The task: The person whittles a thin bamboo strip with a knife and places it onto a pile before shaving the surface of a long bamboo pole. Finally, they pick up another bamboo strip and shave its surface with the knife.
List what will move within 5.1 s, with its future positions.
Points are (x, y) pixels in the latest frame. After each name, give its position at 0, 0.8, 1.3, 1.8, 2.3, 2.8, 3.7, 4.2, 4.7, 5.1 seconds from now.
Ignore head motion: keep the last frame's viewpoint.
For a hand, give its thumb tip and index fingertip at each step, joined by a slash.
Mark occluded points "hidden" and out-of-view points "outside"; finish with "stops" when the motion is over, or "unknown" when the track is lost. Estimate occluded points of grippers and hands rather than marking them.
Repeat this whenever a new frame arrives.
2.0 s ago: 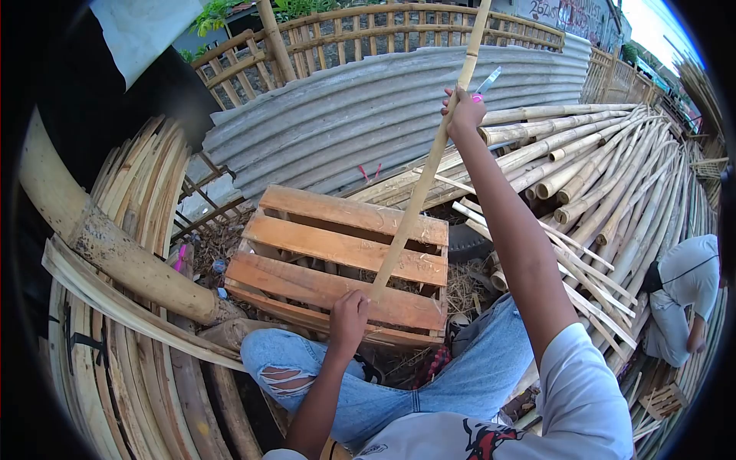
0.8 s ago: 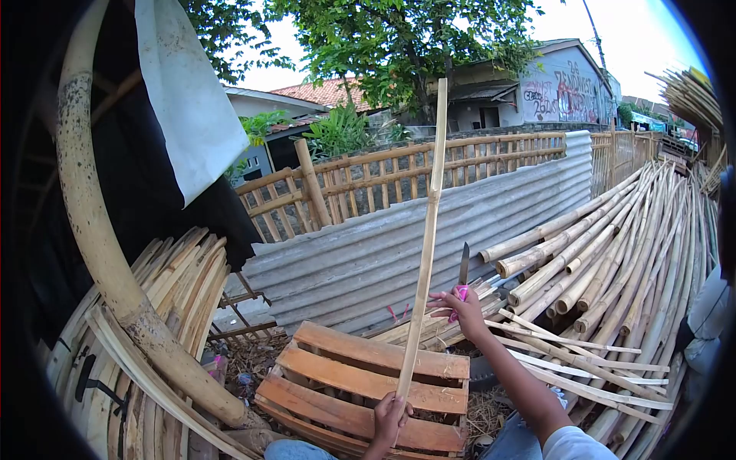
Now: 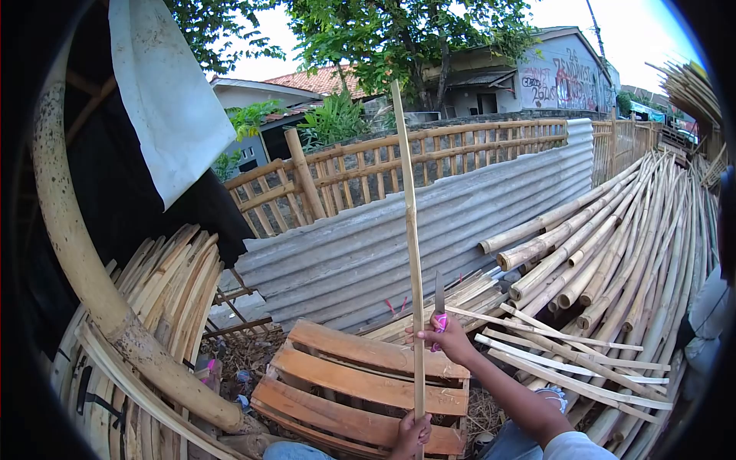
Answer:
thin bamboo strip: (415, 270) (364, 309) (376, 292) (429, 272) (445, 226) (439, 237) (409, 300) (416, 289) (408, 300) (404, 301)
knife with pink handle: (439, 310) (397, 369) (419, 338) (462, 270) (482, 226) (471, 274) (434, 283) (438, 286) (430, 287) (419, 303)
left hand: (424, 414)/(421, 416) (387, 396)/(393, 395) (398, 406)/(401, 400) (419, 370)/(425, 366) (438, 334)/(445, 327) (434, 365)/(434, 354) (422, 338)/(423, 337) (426, 325)/(429, 324) (418, 317)/(415, 326) (399, 313)/(412, 332)
right hand: (421, 333)/(439, 328) (379, 387)/(402, 383) (397, 358)/(416, 355) (427, 293)/(450, 297) (444, 251)/(470, 255) (438, 297)/(461, 298) (414, 304)/(430, 305) (413, 308)/(423, 304) (427, 295)/(441, 301) (424, 299)/(438, 296)

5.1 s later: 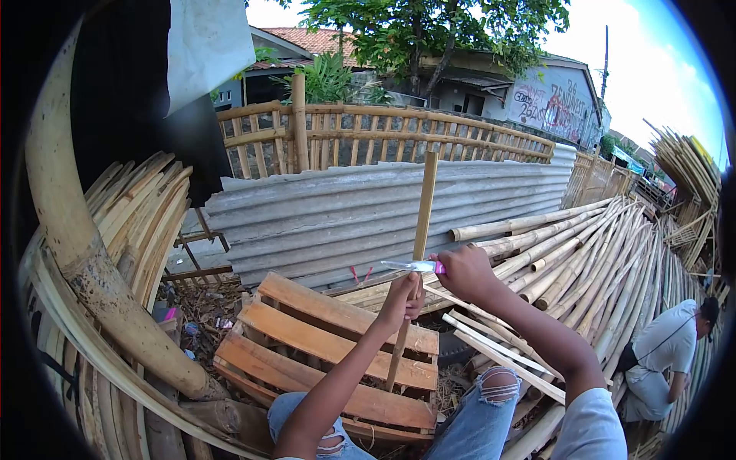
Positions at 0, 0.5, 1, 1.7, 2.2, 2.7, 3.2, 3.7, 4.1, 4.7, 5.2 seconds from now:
thin bamboo strip: (416, 262) (412, 263) (405, 263) (397, 266) (393, 265) (390, 265) (398, 266) stops
knife with pink handle: (428, 267) (419, 273) (413, 274) (406, 256) (439, 169) (423, 248) (414, 224) (402, 243) (407, 235) (404, 218) (455, 137)
left hand: (413, 273)/(417, 295) (425, 281)/(413, 293) (416, 283)/(406, 291) (410, 279)/(398, 284) (408, 284)/(395, 290) (406, 281)/(392, 286) (410, 281)/(400, 286) (409, 283)/(397, 289) (410, 283)/(397, 289) (408, 284)/(398, 288) (405, 284)/(392, 290)
right hand: (435, 264)/(447, 264) (434, 253)/(443, 255) (430, 249)/(437, 253) (415, 234)/(428, 241) (440, 189)/(447, 195) (431, 250)/(441, 248) (426, 234)/(434, 235) (421, 232)/(430, 233) (423, 223)/(435, 225) (419, 220)/(429, 225) (455, 154)/(464, 166)

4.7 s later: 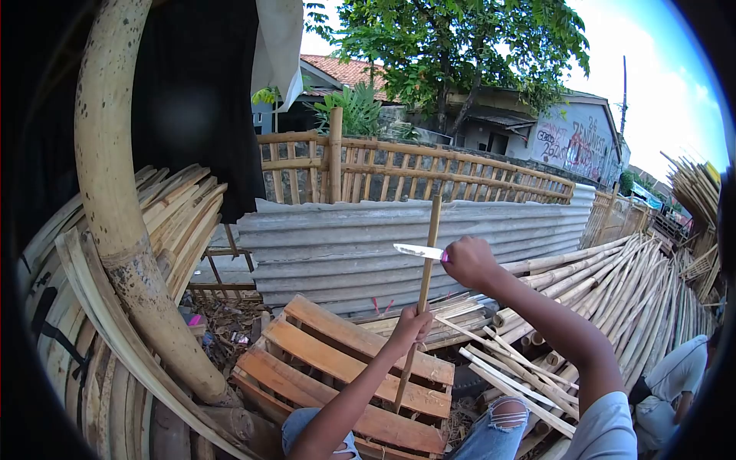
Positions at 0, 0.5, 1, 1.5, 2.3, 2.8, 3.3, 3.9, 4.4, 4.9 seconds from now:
knife with pink handle: (435, 253) (483, 182) (431, 304) (451, 239) (424, 261) (452, 243) (438, 260) (481, 232) (437, 278) (455, 235)
right hand: (448, 256)/(457, 260) (482, 197)/(490, 209) (447, 295)/(457, 296) (455, 252)/(464, 256) (443, 252)/(451, 253) (459, 248)/(467, 253) (456, 259)/(464, 262) (474, 245)/(482, 253) (452, 277)/(460, 279) (461, 250)/(470, 255)

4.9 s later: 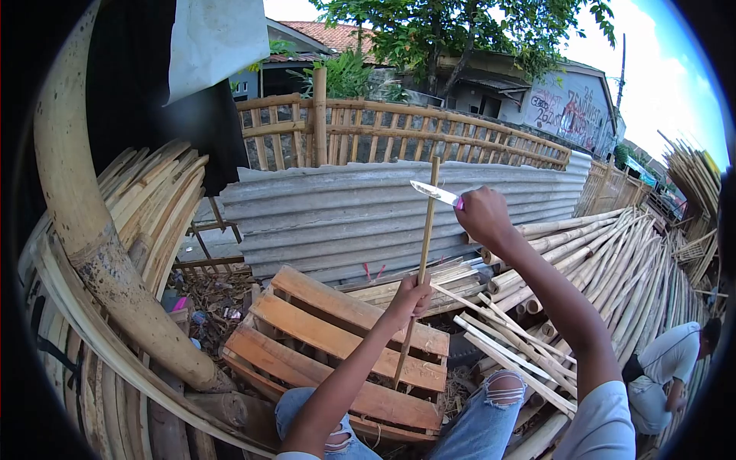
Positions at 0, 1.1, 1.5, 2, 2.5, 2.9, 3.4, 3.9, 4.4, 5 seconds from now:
knife with pink handle: (450, 198) (433, 209) (433, 244) (487, 120) (431, 264) (464, 169) (447, 246) (448, 198) (431, 218) (458, 149)
right hand: (457, 215)/(466, 221) (449, 217)/(457, 219) (452, 236)/(462, 237) (489, 138)/(498, 148) (444, 264)/(454, 265) (470, 179)/(480, 191) (457, 246)/(464, 247) (459, 210)/(466, 214) (446, 221)/(455, 223) (474, 164)/(481, 172)

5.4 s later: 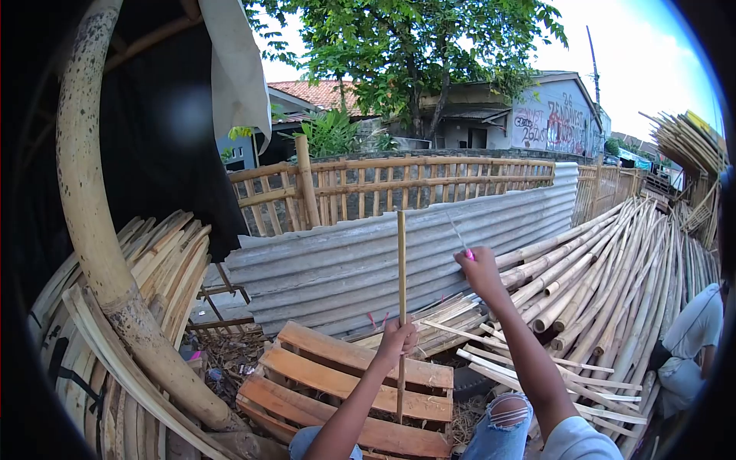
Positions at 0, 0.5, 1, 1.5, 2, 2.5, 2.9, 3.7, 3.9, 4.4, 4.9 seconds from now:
thin bamboo strip: (403, 313) (383, 310) (411, 308) (412, 307) (419, 307) (433, 309) (431, 311) (430, 311) (425, 311) (441, 312) (435, 312)
knife with pink handle: (465, 245) (436, 334) (448, 306) (443, 317) (447, 310) (447, 307) (453, 255) (433, 290) (470, 191) (444, 303) (447, 286)
left hand: (417, 325)/(405, 331) (396, 314)/(391, 327) (417, 320)/(415, 337) (412, 311)/(411, 331) (417, 316)/(416, 336) (434, 315)/(433, 334) (433, 315)/(432, 333) (430, 314)/(431, 331) (427, 316)/(428, 333) (446, 318)/(443, 329) (442, 317)/(439, 329)
right hand: (458, 253)/(469, 264) (427, 335)/(434, 346) (448, 313)/(447, 332) (443, 315)/(445, 334) (449, 312)/(452, 333) (444, 310)/(458, 319) (447, 271)/(469, 269) (433, 298)/(456, 281) (469, 213)/(489, 215) (444, 310)/(465, 302) (448, 284)/(470, 279)

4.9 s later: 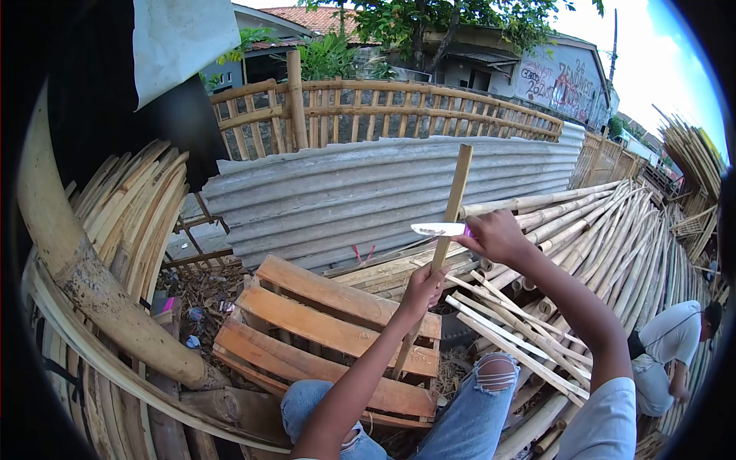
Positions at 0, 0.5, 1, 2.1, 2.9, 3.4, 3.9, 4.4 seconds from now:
knife with pink handle: (455, 230) (474, 180) (471, 181) (443, 220) (498, 130) (456, 203) (436, 248) (444, 244)
left hand: (446, 266)/(441, 278) (444, 264)/(438, 279) (442, 263)/(435, 280) (432, 263)/(428, 281) (434, 266)/(429, 285) (428, 264)/(423, 286) (435, 261)/(430, 279) (438, 263)/(436, 273)
right hand: (459, 229)/(482, 226) (462, 202)/(485, 212) (462, 201)/(486, 208) (450, 207)/(474, 207) (498, 141)/(515, 167) (454, 219)/(475, 217) (434, 258)/(464, 246) (445, 249)/(471, 230)

